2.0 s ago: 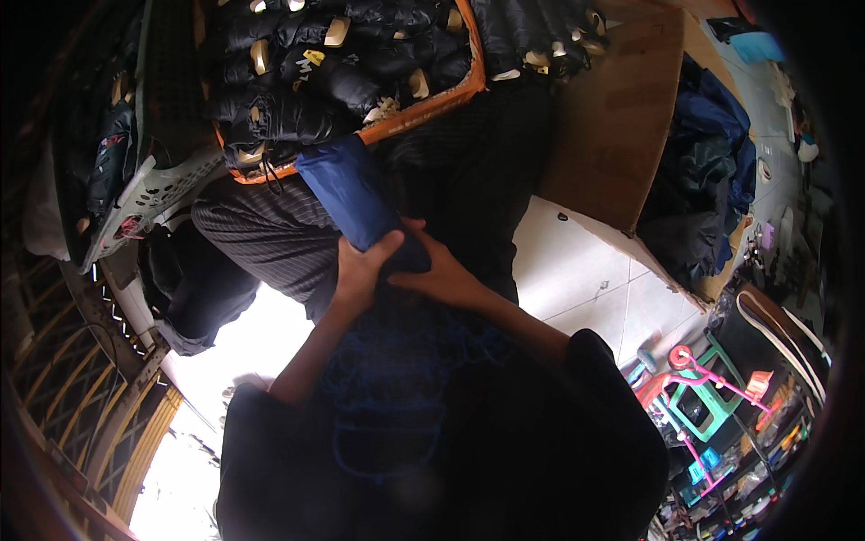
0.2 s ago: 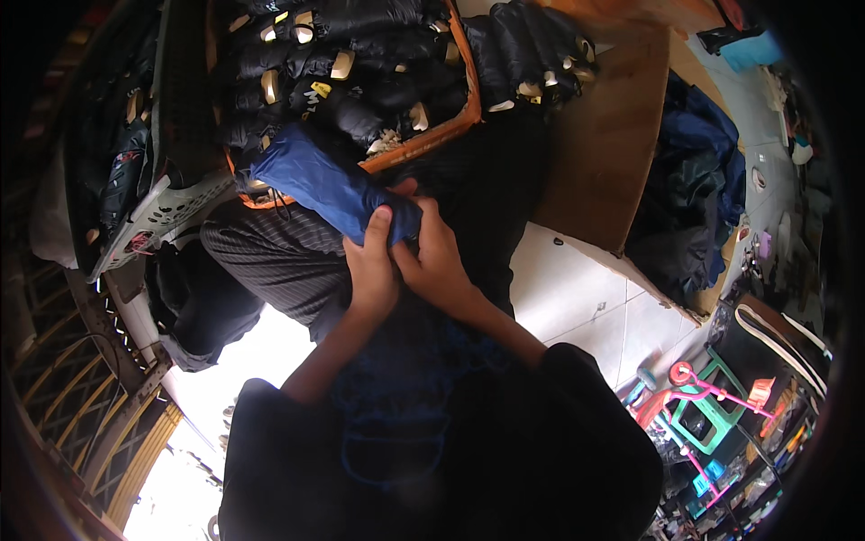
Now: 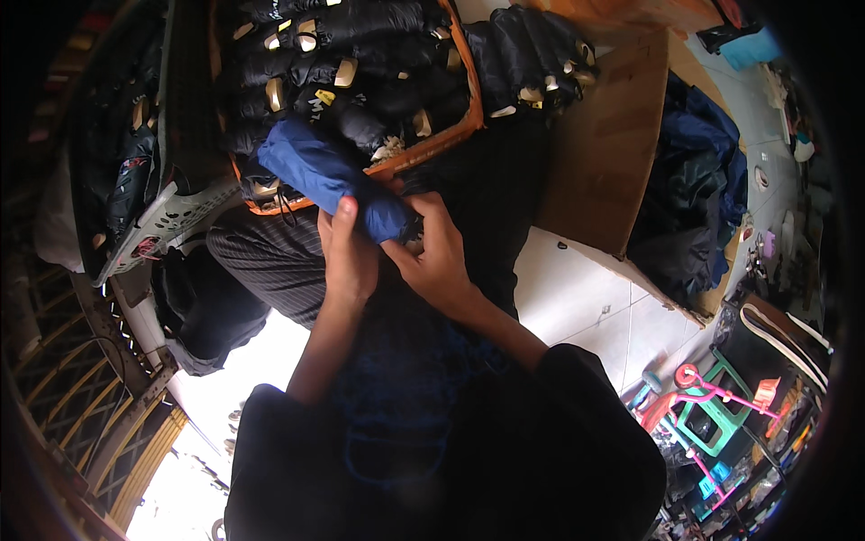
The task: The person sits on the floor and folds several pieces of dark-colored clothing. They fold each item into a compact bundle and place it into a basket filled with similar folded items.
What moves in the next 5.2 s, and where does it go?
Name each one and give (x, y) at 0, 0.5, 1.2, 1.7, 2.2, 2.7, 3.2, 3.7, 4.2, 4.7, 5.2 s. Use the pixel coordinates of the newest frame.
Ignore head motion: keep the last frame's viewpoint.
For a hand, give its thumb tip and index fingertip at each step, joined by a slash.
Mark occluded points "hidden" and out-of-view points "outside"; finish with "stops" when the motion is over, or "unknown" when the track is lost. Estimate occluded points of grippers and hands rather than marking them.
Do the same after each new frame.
folded umbrella in a blue sleeve: (335, 181) (329, 193) (330, 176) (394, 146) outside outside outside outside outside outside outside
left hand: (350, 196)/(367, 175) (393, 216)/(384, 197) (399, 220)/(368, 190) (373, 206)/(371, 170) (376, 201)/(383, 191) (395, 208)/(401, 196) (324, 189)/(291, 153) (317, 180)/(258, 147) (320, 171)/(271, 142) (342, 177)/(302, 146) (329, 171)/(268, 136)
right hand: (383, 242)/(404, 194) (387, 239)/(400, 209) (383, 244)/(374, 200) (407, 168)/(409, 134) outside outside outside outside outside outside outside

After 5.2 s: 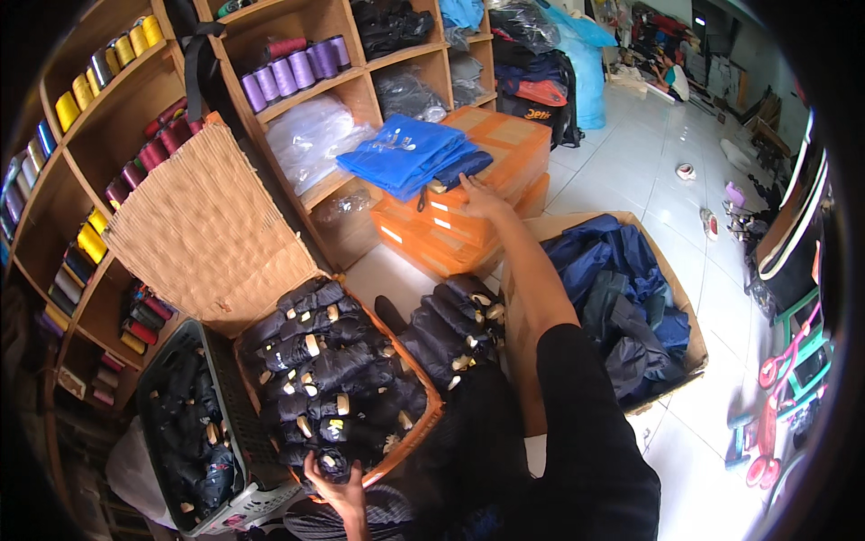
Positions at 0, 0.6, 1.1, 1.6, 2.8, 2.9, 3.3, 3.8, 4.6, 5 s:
black folded umbrella: (333, 465) (362, 485) (391, 499) (396, 496) (457, 452) (469, 448) (476, 464) (470, 466) (469, 454) (469, 457)
black umbrella sleeve: hidden hidden hidden (568, 309) (410, 394) (410, 394) (410, 394) (407, 381) (409, 363) (406, 368)
left hand: (357, 467)/(310, 453) (342, 481)/(324, 465) (372, 489)/(359, 471) (368, 485)/(385, 468) (423, 461)/(420, 437) (402, 451)/(408, 429) (385, 424)/(392, 406) (396, 426)/(400, 408) (415, 402)/(416, 387) (411, 405)/(415, 394)
right hand: (459, 212)/(459, 173) (528, 246)/(525, 236) (610, 368)/(612, 328) (595, 339)/(595, 337) (446, 428)/(438, 421) (461, 425)/(449, 424) (469, 442)/(450, 436) (462, 444)/(448, 434) (462, 430)/(447, 424) (461, 434)/(446, 424)

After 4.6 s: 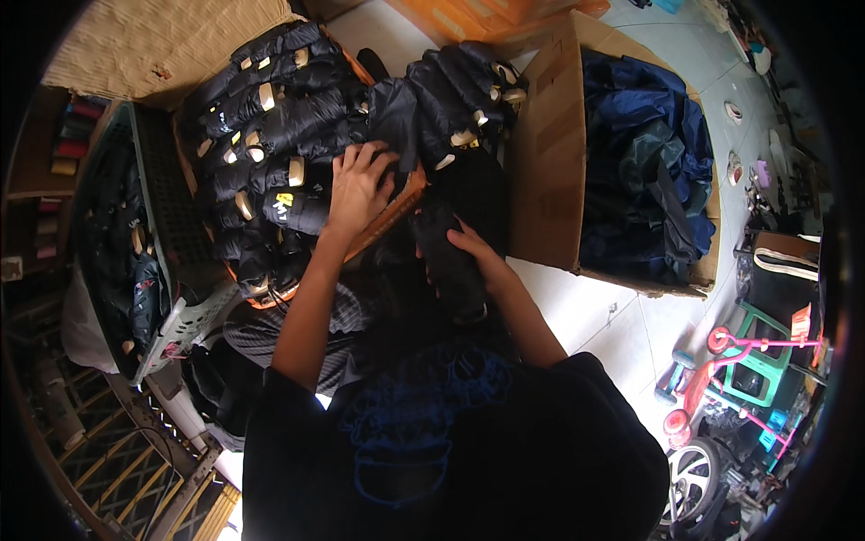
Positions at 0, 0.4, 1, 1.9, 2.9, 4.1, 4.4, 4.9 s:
black folded umbrella: (450, 262) (450, 266) (461, 270) (453, 285) (442, 283) (418, 327) (410, 324) (420, 321)
black umbrella sleeve: (392, 126) (386, 132) (406, 182) (397, 197) (398, 213) (404, 226) (392, 229) (380, 228)
left hand: (390, 178)/(396, 158) (385, 181)/(393, 168) (415, 232)/(414, 220) (401, 233)/(393, 231) (404, 261)/(395, 264) (400, 301)/(389, 301) (374, 293)/(370, 277) (385, 279)/(378, 263)
right hand: (450, 229)/(427, 215) (448, 235)/(426, 214) (481, 244)/(423, 219) (476, 282)/(409, 235) (430, 299)/(433, 241) (403, 323)/(422, 277) (404, 317)/(413, 271) (431, 301)/(408, 270)

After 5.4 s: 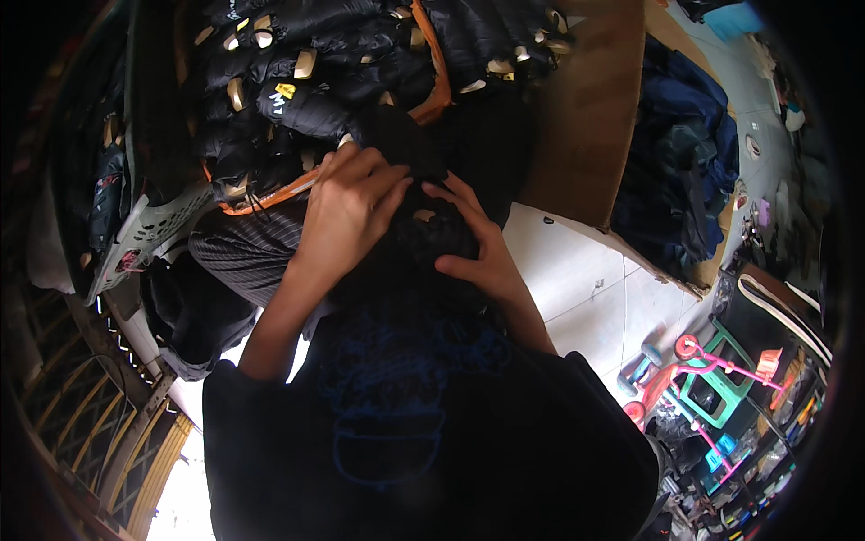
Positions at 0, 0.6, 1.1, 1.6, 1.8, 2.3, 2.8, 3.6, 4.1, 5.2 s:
black folded umbrella: (438, 246) (434, 251) (423, 259) (409, 266) (407, 262) (402, 252) (404, 254) (417, 265) (413, 266) (421, 270)
black umbrella sleeve: (399, 142) (387, 177) (390, 176) (370, 183) (368, 178) (353, 141) (360, 141) (392, 156) (416, 154) (438, 152)
left hand: (398, 188)/(403, 174) (407, 224)/(409, 206) (396, 221)/(402, 208) (386, 233)/(392, 227) (408, 256)/(416, 251) (361, 202)/(333, 171) (353, 193)/(348, 182) (389, 225)/(392, 213) (401, 226)/(395, 208) (410, 210)/(409, 202)
right hand: (434, 268)/(430, 192) (424, 247)/(436, 196) (432, 235)/(439, 196) (411, 236)/(416, 201) (398, 249)/(408, 211) (418, 204)/(387, 191) (415, 213)/(388, 191) (432, 225)/(426, 195) (429, 239)/(441, 202) (436, 254)/(442, 225)

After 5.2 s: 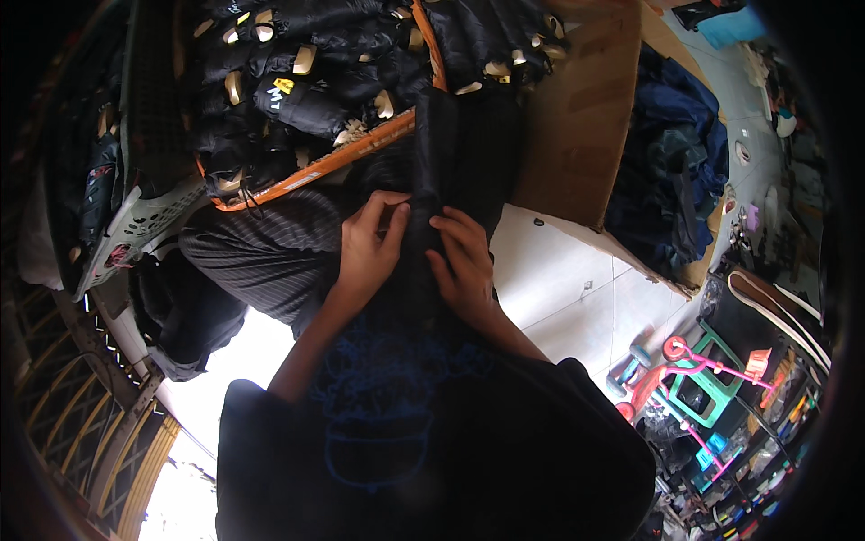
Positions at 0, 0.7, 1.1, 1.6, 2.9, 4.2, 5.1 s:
black folded umbrella: (415, 268) (415, 249) (423, 248) (415, 245) (428, 255) (428, 266) (432, 267)
black umbrella sleeve: (434, 151) (489, 185) (438, 152) (437, 137) (443, 167) (460, 160) (453, 160)
left hand: (405, 208)/(404, 201) (432, 220)/(420, 176) (445, 242)/(429, 188) (429, 241)/(413, 194) (411, 220)/(411, 210) (437, 232)/(431, 218) (419, 227)/(415, 220)
right hand: (430, 252)/(437, 223) (455, 243)/(452, 226) (447, 190)/(460, 164) (440, 195)/(450, 189) (456, 230)/(459, 221) (469, 236)/(475, 228) (461, 225)/(467, 220)

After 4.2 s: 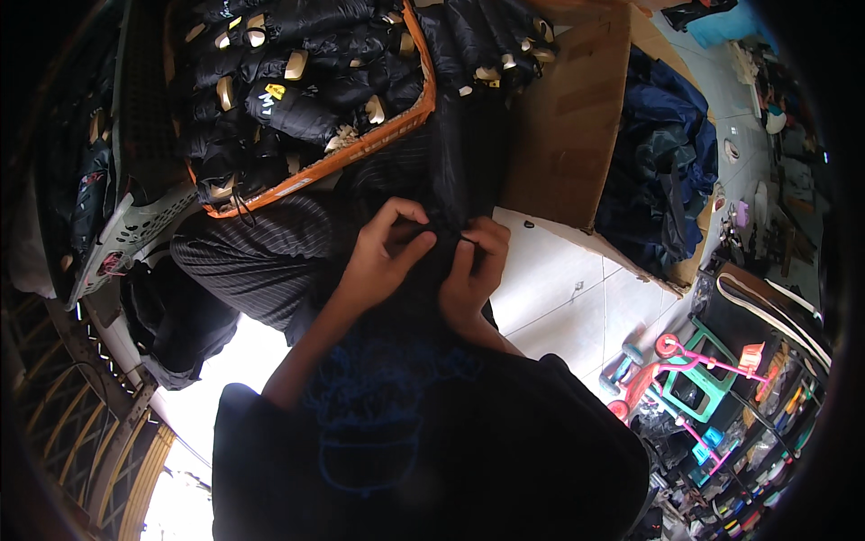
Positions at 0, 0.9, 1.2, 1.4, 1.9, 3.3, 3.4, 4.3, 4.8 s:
black folded umbrella: (420, 270) (424, 272) (421, 273) (423, 272) (421, 277) (425, 269) (427, 271) (435, 277) (435, 280)
black umbrella sleeve: (450, 165) (443, 164) (437, 160) (431, 158) (433, 161) (438, 158) (439, 162) (455, 166) (438, 171)
left hand: (429, 237)/(422, 222) (410, 231)/(406, 224) (406, 231)/(403, 224) (405, 230)/(401, 223) (411, 231)/(406, 225) (404, 228)/(404, 219) (406, 232)/(405, 225) (410, 238)/(413, 234) (415, 238)/(414, 222)
right hand: (460, 239)/(467, 232) (452, 229)/(458, 224) (447, 225)/(455, 219) (445, 226)/(452, 218) (445, 226)/(448, 225) (436, 227)/(437, 196) (438, 231)/(440, 199) (437, 242)/(431, 213) (423, 247)/(416, 227)

